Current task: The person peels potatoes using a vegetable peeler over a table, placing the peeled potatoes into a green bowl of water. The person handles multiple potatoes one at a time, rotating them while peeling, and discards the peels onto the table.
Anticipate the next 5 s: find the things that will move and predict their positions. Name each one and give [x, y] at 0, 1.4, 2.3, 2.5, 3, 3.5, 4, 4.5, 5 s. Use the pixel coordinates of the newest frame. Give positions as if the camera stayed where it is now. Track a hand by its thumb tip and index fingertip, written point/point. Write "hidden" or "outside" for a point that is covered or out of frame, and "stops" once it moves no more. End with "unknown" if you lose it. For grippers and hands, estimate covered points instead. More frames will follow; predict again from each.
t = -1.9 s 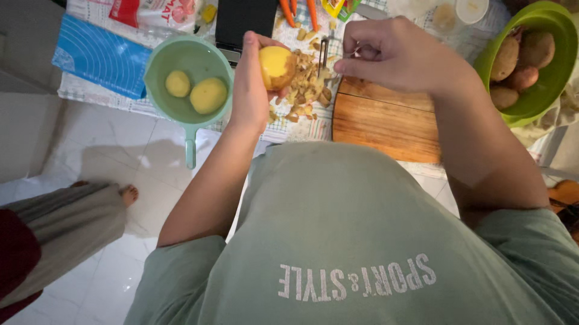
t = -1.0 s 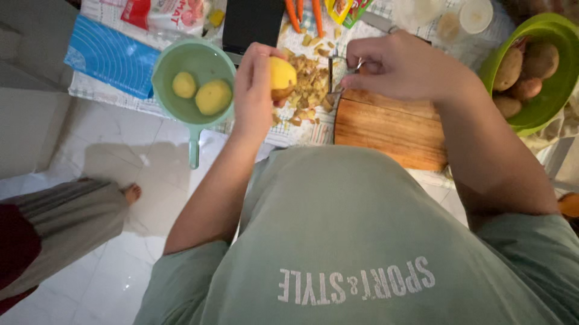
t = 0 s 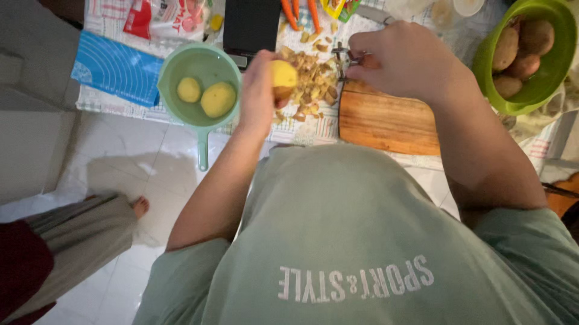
yellow potato: [282, 79] [261, 50] [268, 59] [265, 62] [272, 67] [280, 72] [262, 74] [275, 74] [265, 83]
metal vegetable peeler: [345, 61] [324, 63] [309, 67] [323, 56] [319, 57] [301, 76] [317, 67] [297, 76] [356, 29]
left hand: [265, 57]/[285, 67] [232, 30]/[260, 25] [276, 49]/[264, 47] [271, 41]/[266, 46] [265, 46]/[275, 46] [260, 47]/[282, 55] [236, 48]/[263, 57] [249, 45]/[276, 54] [227, 46]/[264, 63]
right hand: [343, 75]/[355, 62] [330, 67]/[337, 71] [318, 72]/[327, 74] [327, 69]/[336, 71] [320, 71]/[330, 78] [305, 86]/[320, 82] [318, 80]/[333, 73] [303, 87]/[319, 83] [339, 71]/[343, 23]

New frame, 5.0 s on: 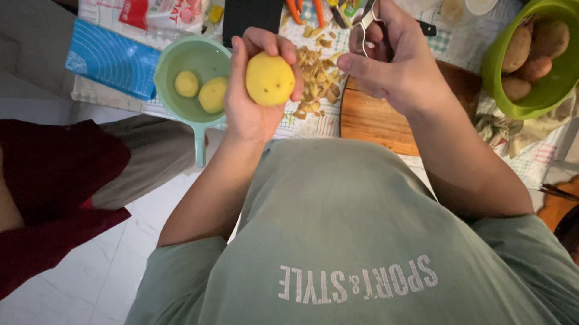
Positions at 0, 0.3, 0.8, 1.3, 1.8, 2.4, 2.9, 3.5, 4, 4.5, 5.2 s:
yellow potato: [270, 79] [285, 92] [286, 77] [284, 69] [278, 62] [281, 57] [283, 54] [310, 43] [303, 52] [289, 39] [228, 63]
metal vegetable peeler: [364, 23] [354, 31] [353, 29] [310, 77] [311, 67] [312, 56] [326, 43] [332, 47] [326, 55] [357, 54] [370, 61]
left hand: [231, 40]/[269, 58] [249, 43]/[290, 72] [254, 43]/[285, 53] [258, 39]/[280, 50] [247, 34]/[268, 43] [253, 33]/[272, 39] [255, 23]/[277, 35] [289, 26]/[313, 26] [286, 21]/[304, 35] [256, 8]/[306, 23] [262, 52]/[250, 35]
right hand: [346, 66]/[351, 16] [335, 78]/[349, 21] [344, 65]/[354, 34] [320, 99]/[328, 74] [323, 89]/[331, 70] [325, 78]/[337, 59] [344, 70]/[355, 49] [348, 72]/[358, 50] [346, 77]/[352, 55] [372, 72]/[379, 58] [379, 69]/[386, 62]

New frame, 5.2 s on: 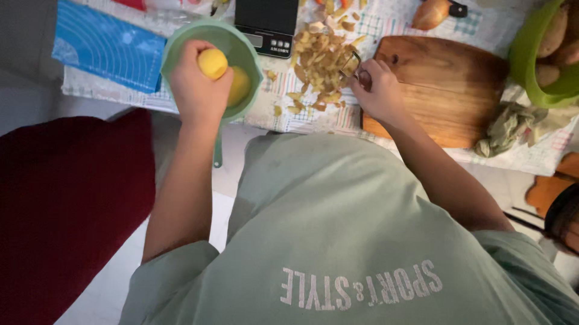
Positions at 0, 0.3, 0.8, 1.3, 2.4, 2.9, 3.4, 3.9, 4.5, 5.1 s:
yellow potato: [212, 63] [224, 55] [220, 49] [226, 67] stops
metal vegetable peeler: [353, 65] [357, 57] [365, 65] [385, 20] [385, 36] stops
crumpled greenish cloth: [509, 127] [509, 127] [509, 127] [509, 127] [509, 127] [509, 127] [509, 127] [519, 151] [454, 103] [448, 75]
garlic cloves: hidden [328, 15] [328, 15] [328, 15] [349, 19] [416, 54] [521, 95] stops
single garlic clove: hidden hidden hidden hidden hidden hidden hidden [466, 94] [526, 117] [526, 117]
left hand: [227, 66]/[211, 51] [235, 56]/[220, 40] [236, 51]/[220, 31] [257, 61]/[254, 41] [301, 27]/[310, 6] [402, 59]/[401, 51] [357, 28]/[361, 12] [451, 101]/[451, 92] [510, 101]/[517, 94] outside/[571, 73]
right hand: [353, 80]/[360, 73] [356, 70]/[365, 63] [360, 67]/[363, 62] [381, 29]/[396, 16] [347, 19]/outside [414, 66]/[422, 55] [517, 93]/[531, 87] [578, 165]/outside [549, 164]/outside [543, 107]/[514, 93]

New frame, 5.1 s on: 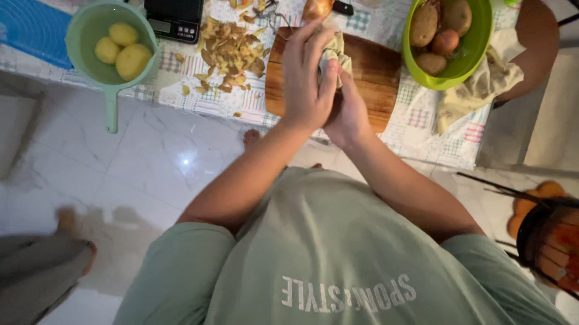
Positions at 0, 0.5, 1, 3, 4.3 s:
metal vegetable peeler: [274, 18] [274, 18] [286, 37] hidden hidden
crumpled greenish cloth: [333, 56] [325, 1] outside hidden hidden
left hand: [335, 58]/[326, 23] [263, 22]/[276, 1] [259, 35]/[278, 22] outside outside
right hand: [345, 68]/[326, 55] [321, 2]/outside outside [259, 20]/outside [229, 27]/[213, 2]

